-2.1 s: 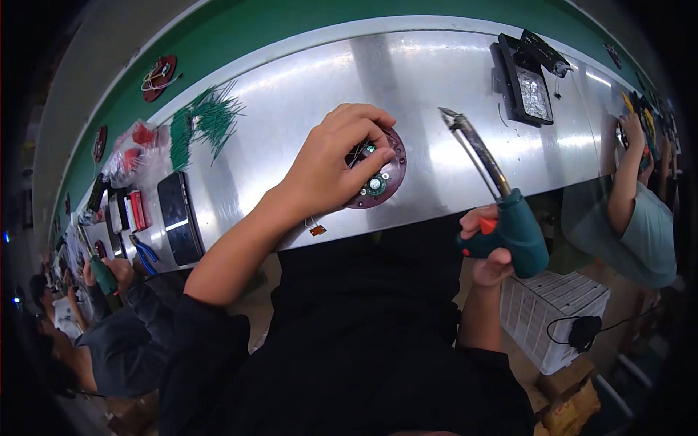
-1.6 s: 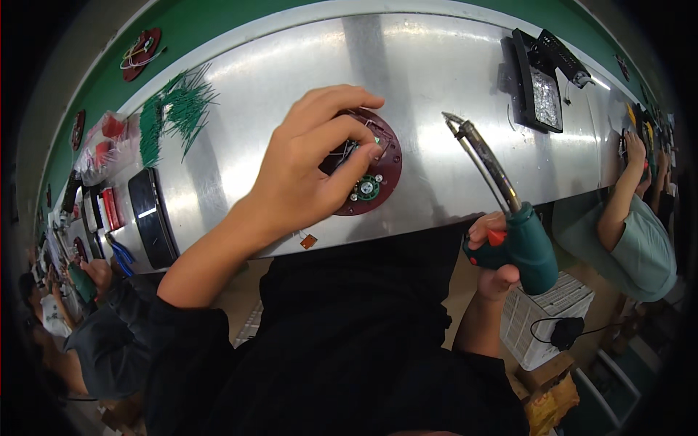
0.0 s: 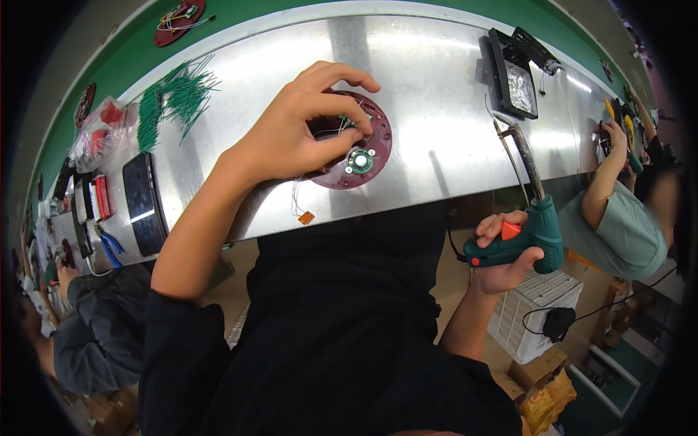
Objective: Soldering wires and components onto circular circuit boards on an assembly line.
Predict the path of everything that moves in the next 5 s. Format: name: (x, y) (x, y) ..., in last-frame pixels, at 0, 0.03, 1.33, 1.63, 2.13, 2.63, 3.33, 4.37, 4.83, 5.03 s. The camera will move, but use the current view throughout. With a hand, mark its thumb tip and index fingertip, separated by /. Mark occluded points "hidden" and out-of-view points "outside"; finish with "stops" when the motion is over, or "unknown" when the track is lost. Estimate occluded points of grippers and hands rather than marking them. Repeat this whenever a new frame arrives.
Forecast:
teal soldering gun: (540, 227) (540, 226) (542, 226) (541, 224) (540, 219) (538, 220) (530, 218) (471, 233) stops
round maroon circuit board: (347, 141) (347, 141) (342, 152) (341, 154) (329, 155) (333, 158) (338, 164) (346, 174) stops
left hand: (349, 134)/(362, 126) (351, 135)/(362, 127) (339, 141)/(350, 130) (352, 146)/(361, 135) (339, 147)/(349, 136) (345, 152)/(356, 145) (365, 154)/(350, 151) (363, 158)/(351, 153) (363, 155)/(353, 149) (366, 154)/(352, 147)
right hand: (544, 258)/(508, 215) (543, 257)/(507, 214) (546, 258)/(508, 213) (543, 256)/(505, 211) (542, 251)/(506, 208) (541, 247)/(506, 208) (531, 249)/(496, 208) (466, 266)/(436, 235) (460, 261)/(436, 238) (459, 259)/(436, 243)

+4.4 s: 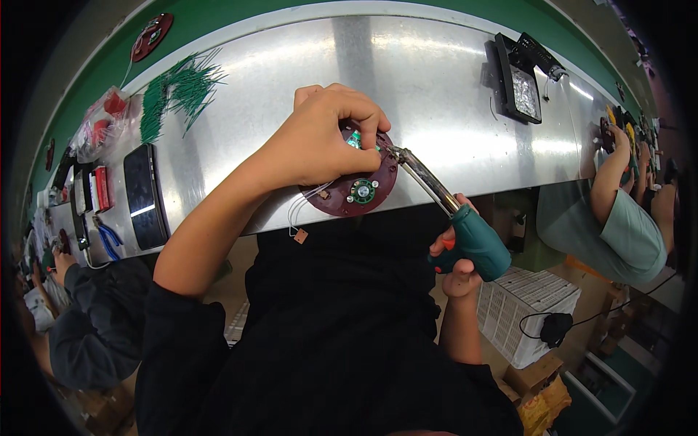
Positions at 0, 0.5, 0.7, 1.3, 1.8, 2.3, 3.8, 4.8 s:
teal soldering gun: (473, 234) (473, 235) (474, 235) (502, 219) (511, 135) (516, 135) (506, 138) (512, 131)
round maroon circuit board: (351, 171) (359, 175) (366, 173) (361, 172) (363, 140) (416, 76) hidden hidden
round maroon circuit board: (152, 37) (152, 37) (152, 37) (152, 37) (152, 37) (152, 37) outside (310, 145)
left hand: (368, 156)/(357, 151) (368, 154)/(358, 147) (371, 153)/(357, 145) (370, 153)/(360, 147) (370, 159)/(363, 154) (367, 161)/(361, 154) (319, 20)/outside (212, 116)/(208, 110)
right hand: (468, 267)/(438, 236) (462, 262)/(438, 239) (461, 260)/(438, 244) (495, 257)/(466, 201) (530, 152)/(479, 138) (531, 153)/(482, 138) (514, 153)/(477, 144) (525, 145)/(487, 135)

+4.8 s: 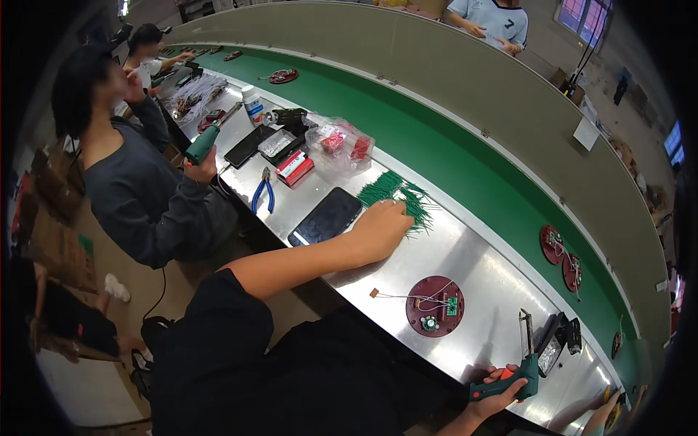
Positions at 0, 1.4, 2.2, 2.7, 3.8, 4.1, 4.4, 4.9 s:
teal soldering gun: (527, 371) (522, 375) (523, 377) (472, 386) stops
left hand: (401, 234)/(402, 228) (391, 219)/(391, 212) (430, 279)/(428, 277) (444, 304)/(448, 300) (448, 308)/(452, 304) stops
right hand: (528, 381)/(511, 366) (522, 384)/(505, 370) (521, 389)/(506, 370) (460, 396)/(457, 375) (454, 392)/(455, 374) (455, 391)/(458, 371) (456, 393)/(458, 373) (448, 393)/(452, 376)

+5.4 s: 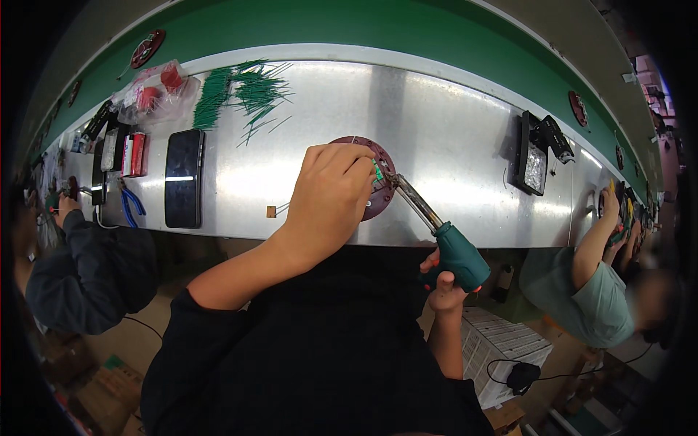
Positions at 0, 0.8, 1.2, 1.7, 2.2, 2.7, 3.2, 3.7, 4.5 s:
teal soldering gun: (458, 253) (455, 253) (455, 255) (485, 253) (458, 235) (436, 221) (431, 227) (455, 232) (472, 238)
round maroon circuit board: (360, 179) (360, 179) (359, 180) (374, 181) (361, 190) (352, 198) (348, 204) (366, 203) (362, 202)
left hand: (369, 177)/(371, 169) (369, 176)/(370, 171) (368, 177)/(370, 172) (377, 178)/(381, 168) (364, 186)/(366, 179) (357, 189)/(349, 186) (357, 180)/(346, 179) (370, 179)/(352, 179) (348, 188)/(353, 176)
right hand: (440, 277)/(429, 250) (440, 275)/(427, 250) (438, 278)/(427, 250) (481, 282)/(455, 240) (452, 258)/(426, 222) (417, 235)/(406, 209) (415, 246)/(401, 215) (444, 257)/(425, 217) (460, 268)/(438, 223)

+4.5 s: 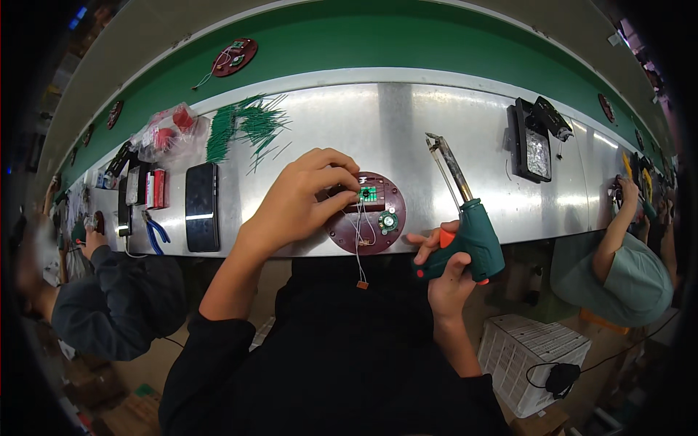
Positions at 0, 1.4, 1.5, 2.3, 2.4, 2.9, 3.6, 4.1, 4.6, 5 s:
teal soldering gun: (477, 232) (481, 244) (481, 244) (490, 249) (490, 250) (487, 259) (495, 261) (481, 276) stops
round maroon circuit board: (365, 213) (372, 222) (372, 222) (373, 223) (374, 225) (376, 230) stops
left hand: (349, 200)/(352, 189) (378, 190)/(369, 193) (378, 189)/(368, 194) (377, 194)/(372, 193) (378, 199)/(373, 197) (387, 207)/(381, 204) (389, 215)/(380, 214) stops
right hand: (466, 263)/(443, 223) (474, 275)/(455, 229) (474, 275)/(454, 229) (482, 283)/(464, 231) (482, 284)/(464, 233) (476, 290)/(460, 243) (486, 291)/(468, 245) (480, 302)/(452, 273) (469, 296)/(450, 279) (471, 297)/(451, 279)

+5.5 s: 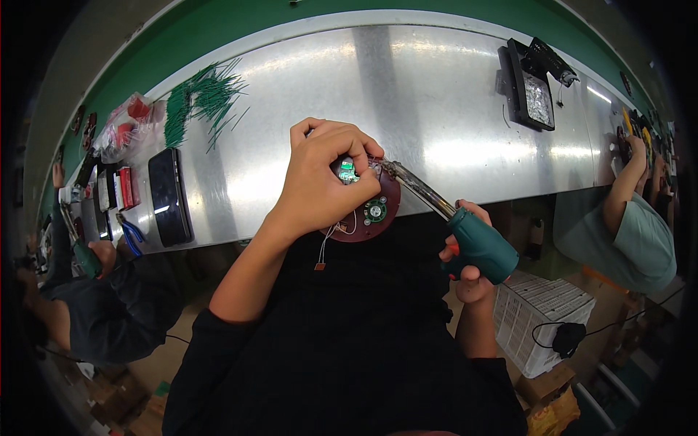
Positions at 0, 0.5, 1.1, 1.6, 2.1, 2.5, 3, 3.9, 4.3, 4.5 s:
teal soldering gun: (479, 242) (477, 240) (486, 238) (481, 239) (484, 219) (498, 220) (494, 223) (512, 238) (518, 242) (519, 239)
round maroon circuit board: (360, 199) (360, 200) (358, 200) (361, 201) (359, 197) (359, 196) (361, 190) (355, 27) outside outside
left hand: (364, 177)/(354, 177) (364, 176)/(354, 177) (364, 177)/(353, 177) (362, 176)/(351, 174) (359, 175)/(353, 171) (361, 173)/(354, 171) (358, 165)/(354, 164) outside outside (459, 2)/outside
right hand: (472, 269)/(446, 244) (463, 270)/(446, 244) (481, 275)/(452, 230) (474, 271)/(451, 221) (476, 252)/(453, 207) (475, 233)/(468, 203) (469, 230)/(468, 206) (490, 244)/(492, 218) (497, 246)/(500, 221) (497, 242)/(501, 217)

